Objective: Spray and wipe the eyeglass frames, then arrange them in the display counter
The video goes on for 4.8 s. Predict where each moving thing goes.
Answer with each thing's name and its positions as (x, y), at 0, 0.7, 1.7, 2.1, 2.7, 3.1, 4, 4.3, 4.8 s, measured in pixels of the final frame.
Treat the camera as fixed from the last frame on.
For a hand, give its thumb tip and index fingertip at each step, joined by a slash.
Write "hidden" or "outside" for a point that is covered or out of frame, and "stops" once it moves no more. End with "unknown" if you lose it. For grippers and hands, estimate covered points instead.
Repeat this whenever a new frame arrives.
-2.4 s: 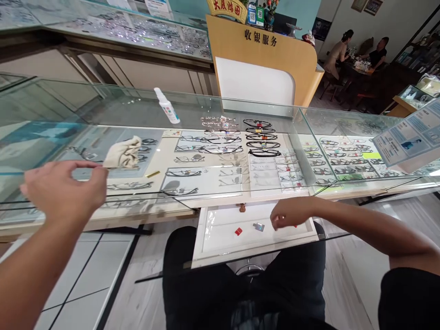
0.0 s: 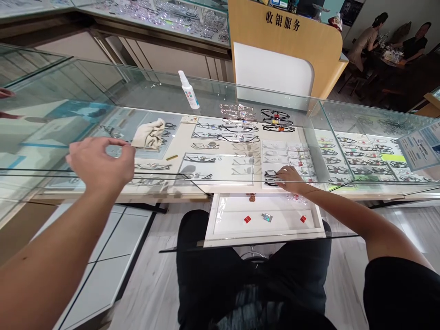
black eyeglass frames with red tag: (278, 128) (278, 128) (274, 125) (279, 124) (259, 221) (273, 162) (271, 157) stops
black eyeglass frames with yellow tag: (277, 122) (277, 122) (274, 119) (278, 120) (260, 211) (272, 158) (271, 153) stops
right hand: (276, 181)/(276, 180) (268, 192)/(270, 193) (278, 127)/(278, 126) (283, 125)/(283, 128) (268, 215)/(266, 218) (277, 162)/(274, 163) (275, 159)/(274, 161) (275, 159)/(274, 160) (275, 153)/(274, 158)

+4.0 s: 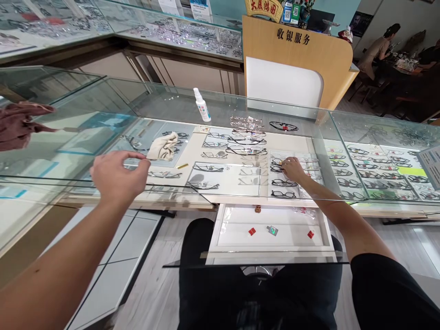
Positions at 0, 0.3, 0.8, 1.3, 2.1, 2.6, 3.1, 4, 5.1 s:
black eyeglass frames with red tag: (283, 126) (283, 126) (283, 126) (283, 126) (282, 125) (270, 132) (272, 194) (281, 155) hidden
left hand: (146, 160)/(146, 160) (145, 160)/(146, 161) (146, 161)/(146, 160) (147, 160)/(147, 159) (149, 158)/(150, 157) (157, 157)/(121, 136) (158, 156)/(131, 140) (156, 158)/(129, 141) (159, 155)/(138, 140)
right hand: (283, 169)/(281, 171) (282, 169)/(281, 170) (283, 163)/(281, 167) (281, 163)/(280, 167) (279, 125)/(284, 132) (275, 141)/(269, 138) (270, 205)/(272, 197) (276, 158)/(279, 160) (254, 147)/(254, 147)

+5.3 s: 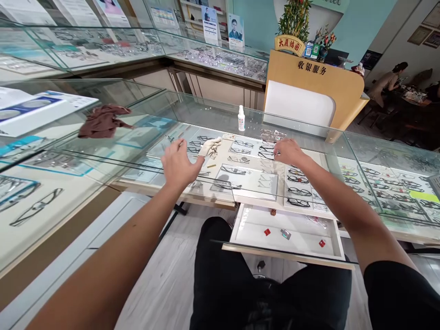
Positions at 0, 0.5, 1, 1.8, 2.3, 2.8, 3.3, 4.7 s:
thin dark metal eyeglass frames: (269, 155) (261, 177) (261, 204) (259, 191) stops
thin dark metal eyeglass frames: (269, 149) (260, 171) (261, 200) (259, 184) (260, 179) stops
rose-gold eyeglass frames: (273, 138) (273, 138) (273, 138) (273, 138) (273, 138) (273, 138) (273, 138) (250, 198)
thin pale metal eyeglass frames: (273, 135) (273, 135) (273, 135) (273, 135) (273, 135) (273, 135) (273, 135) (250, 191)
right hand: (276, 156)/(274, 156) (270, 177)/(263, 181) (267, 206)/(265, 209) (260, 191)/(261, 190) (260, 187)/(261, 185) (259, 184)/(261, 182) (258, 228)/(260, 232) (256, 207)/(258, 210)

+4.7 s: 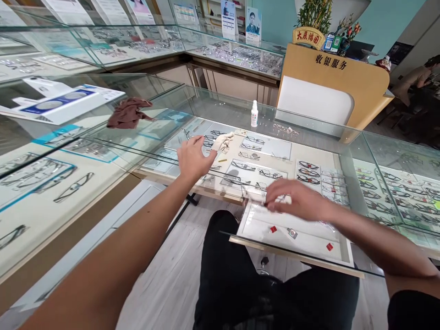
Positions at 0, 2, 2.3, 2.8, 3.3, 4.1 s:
rose-gold eyeglass frames: (260, 195) (274, 164) stops
thin pale metal eyeglass frames: (260, 189) (276, 154) stops
cream cleaning cloth: (223, 143) (223, 143) (223, 143) (223, 143) (221, 143) (201, 133)
left hand: (214, 149)/(206, 137) (212, 152)/(206, 141) (212, 153)/(206, 141) (212, 152)/(206, 141) (218, 154)/(220, 143) (217, 152)/(203, 139)
right hand: (264, 205)/(266, 208) (276, 157)/(275, 157) (276, 158)/(275, 157) (265, 162)/(264, 162) (261, 197)/(264, 202) (270, 164)/(263, 155)

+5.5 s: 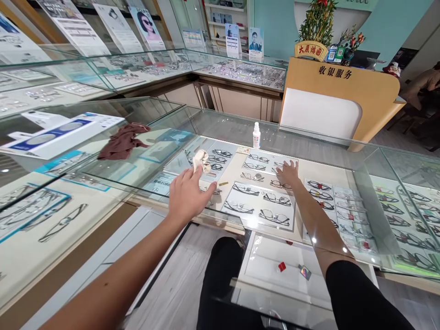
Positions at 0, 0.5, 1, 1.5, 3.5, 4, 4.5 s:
white drawer with red tags: (306, 273) (306, 273) (306, 273) (309, 277) (308, 263) stops
right hand: (277, 167)/(280, 166) (280, 166)/(282, 167) (278, 165)/(279, 165) (243, 230)/(247, 229) unknown

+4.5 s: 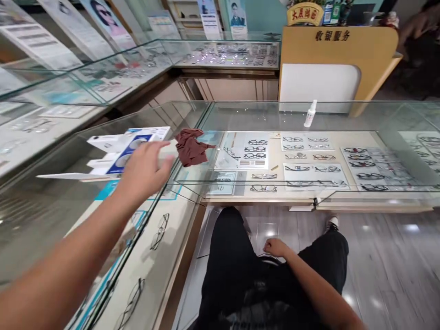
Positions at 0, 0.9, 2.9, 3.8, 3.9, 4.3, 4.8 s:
maroon cleaning cloth: (192, 147) (362, 164) (188, 146) stops
white drawer with wooden front: (258, 202) (258, 202) (246, 204) (252, 239) stops
left hand: (174, 157)/(169, 145) (390, 199)/(369, 182) (219, 201)/(216, 197) (220, 228)/(215, 233) (220, 236)/(207, 245) (270, 219)/(258, 217) (284, 196)/(281, 195)
right hand: (264, 250)/(264, 252) (289, 253)/(285, 252) (290, 195)/(294, 202) (301, 232)/(302, 238) unknown

